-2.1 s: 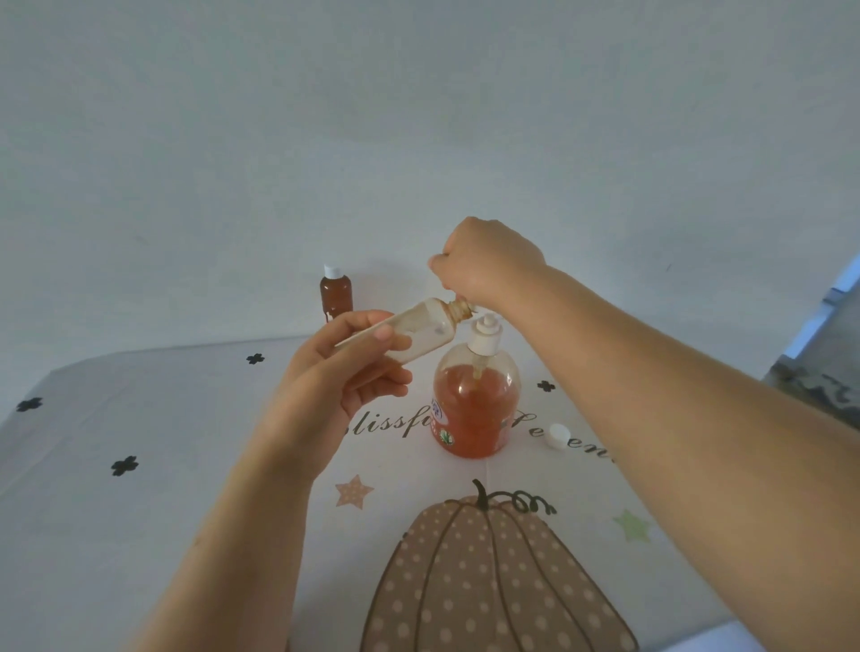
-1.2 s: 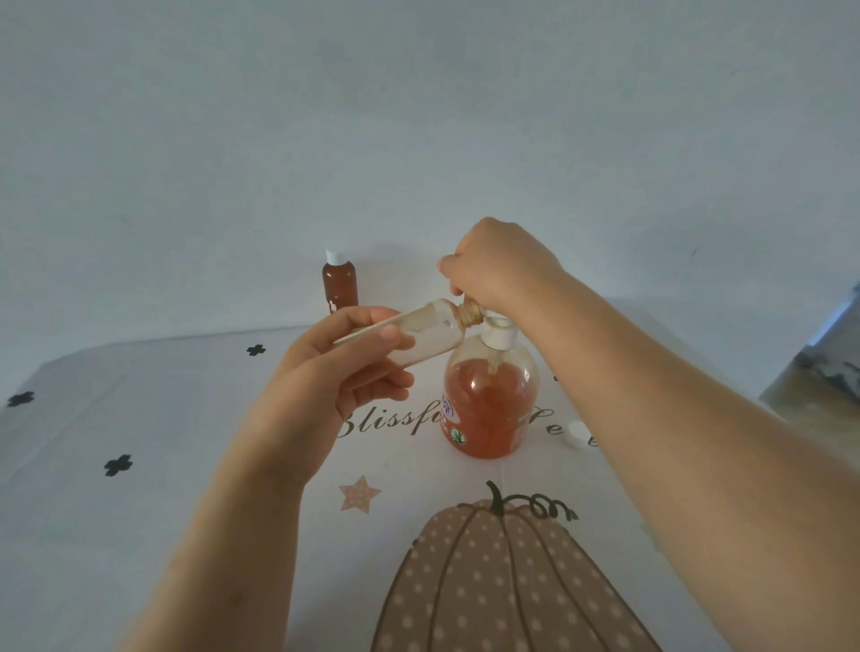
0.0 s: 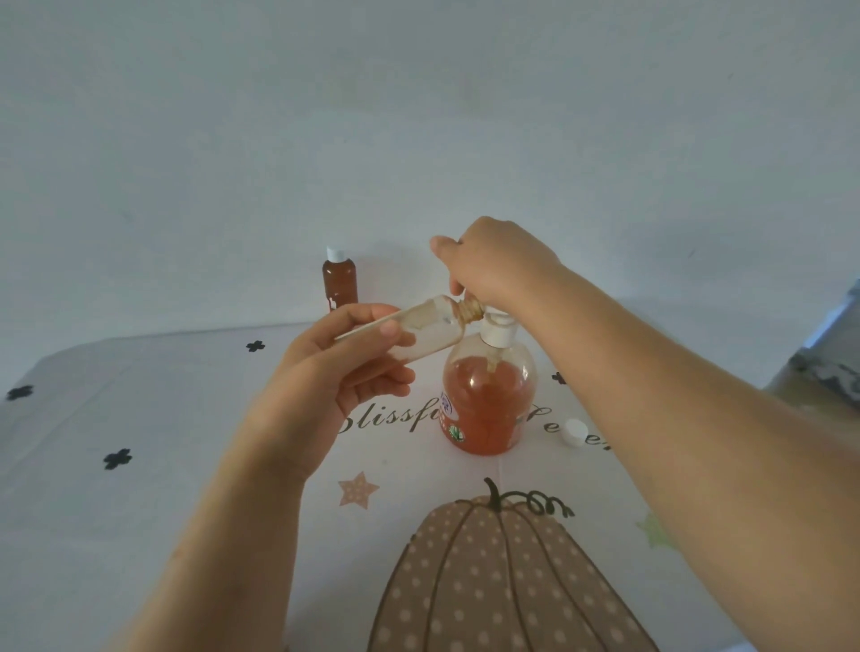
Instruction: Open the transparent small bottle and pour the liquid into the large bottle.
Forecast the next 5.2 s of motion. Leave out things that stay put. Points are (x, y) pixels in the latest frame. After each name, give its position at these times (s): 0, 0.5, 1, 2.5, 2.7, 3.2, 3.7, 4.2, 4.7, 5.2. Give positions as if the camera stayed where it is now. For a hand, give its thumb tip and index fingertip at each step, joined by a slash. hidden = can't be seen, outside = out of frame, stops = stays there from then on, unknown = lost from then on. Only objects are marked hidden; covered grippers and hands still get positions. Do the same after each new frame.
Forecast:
right hand: (438, 233)/(454, 275) (454, 226)/(460, 262) (456, 259)/(455, 285) (427, 236)/(455, 276) (438, 218)/(461, 257) (439, 245)/(455, 279) (441, 249)/(457, 280) (457, 222)/(481, 253) (461, 245)/(477, 273) (466, 242)/(480, 264)

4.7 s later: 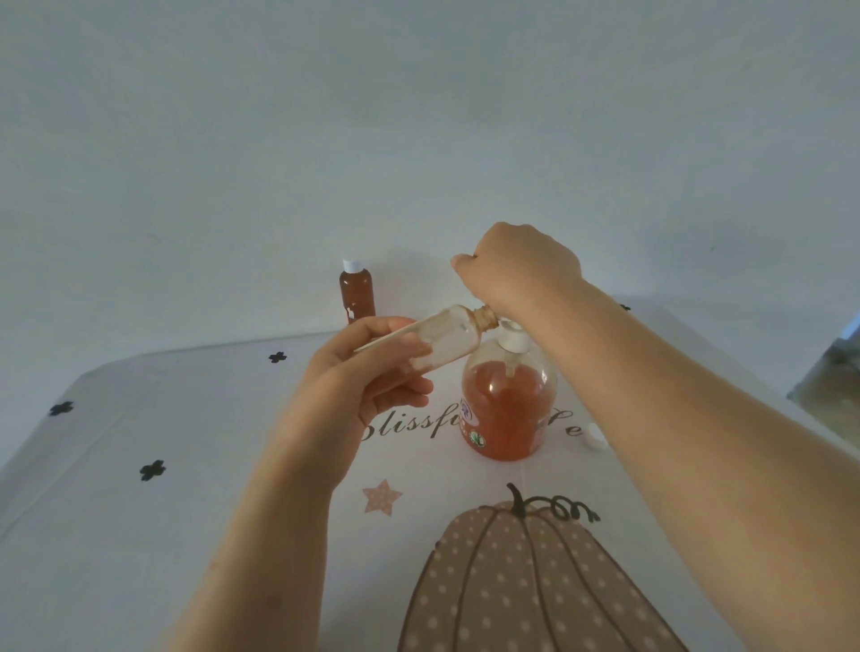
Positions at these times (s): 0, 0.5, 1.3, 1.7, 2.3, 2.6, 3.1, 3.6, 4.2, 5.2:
right hand: (474, 253)/(491, 280) (479, 250)/(494, 271) (468, 260)/(476, 288) (473, 250)/(484, 277) (472, 243)/(473, 278) (477, 261)/(472, 290) (480, 232)/(479, 267) (467, 252)/(472, 279) (471, 265)/(474, 286) (467, 254)/(474, 293)

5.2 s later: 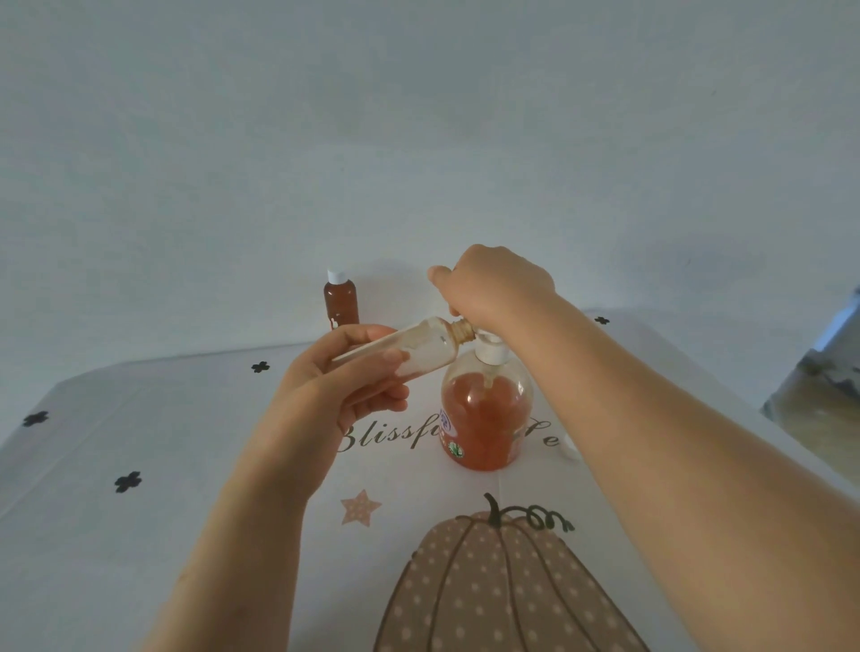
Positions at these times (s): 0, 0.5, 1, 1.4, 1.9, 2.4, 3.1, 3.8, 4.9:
right hand: (449, 266)/(457, 305) (454, 249)/(464, 284) (445, 262)/(453, 294) (447, 265)/(455, 300) (448, 253)/(456, 285) (444, 268)/(452, 299) (445, 255)/(456, 286) (440, 266)/(450, 296) (452, 284)/(450, 303)

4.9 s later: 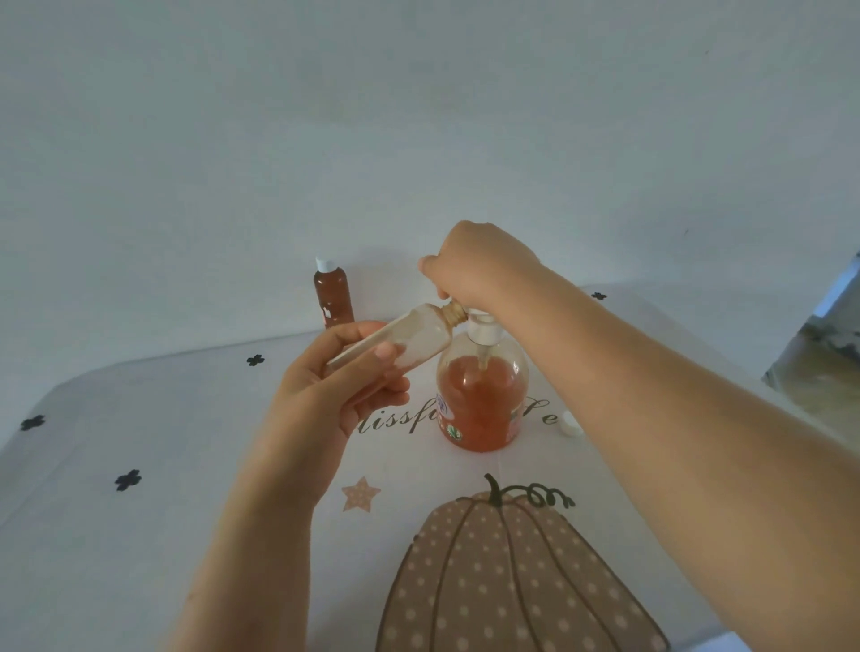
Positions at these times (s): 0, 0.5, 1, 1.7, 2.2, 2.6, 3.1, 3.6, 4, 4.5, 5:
right hand: (442, 266)/(441, 286) (446, 257)/(443, 278) (438, 246)/(441, 268) (439, 260)/(441, 283) (444, 241)/(454, 267) (440, 253)/(443, 273) (445, 253)/(450, 277) (442, 238)/(456, 264) (442, 255)/(448, 278) (445, 252)/(449, 272) (443, 249)/(443, 268)

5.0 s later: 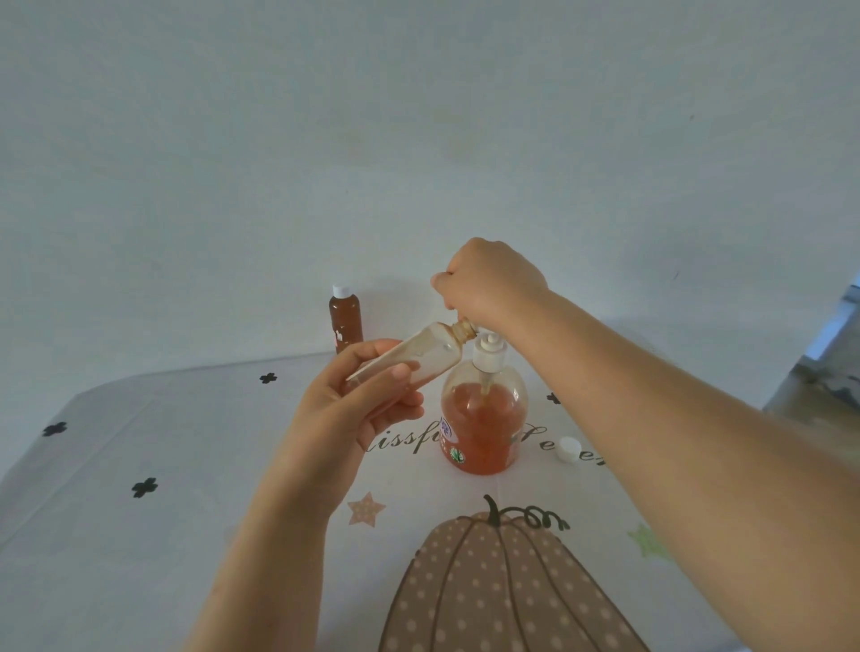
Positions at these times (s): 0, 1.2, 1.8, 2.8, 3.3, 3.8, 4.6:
left hand: (406, 375)/(408, 356) (410, 376)/(409, 356) (405, 383)/(410, 365) (411, 376)/(408, 352) (404, 390)/(406, 364) (404, 375)/(400, 355) (399, 378)/(394, 366)

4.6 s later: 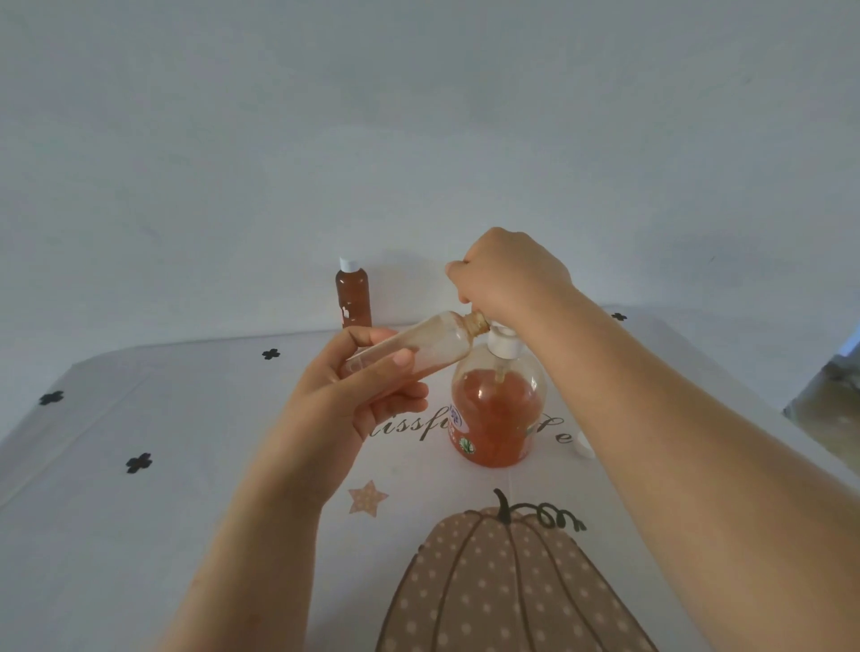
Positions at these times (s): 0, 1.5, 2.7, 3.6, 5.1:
right hand: (469, 271)/(467, 290) (467, 266)/(469, 287) (469, 265)/(468, 288) (473, 248)/(478, 273) (464, 246)/(469, 276)

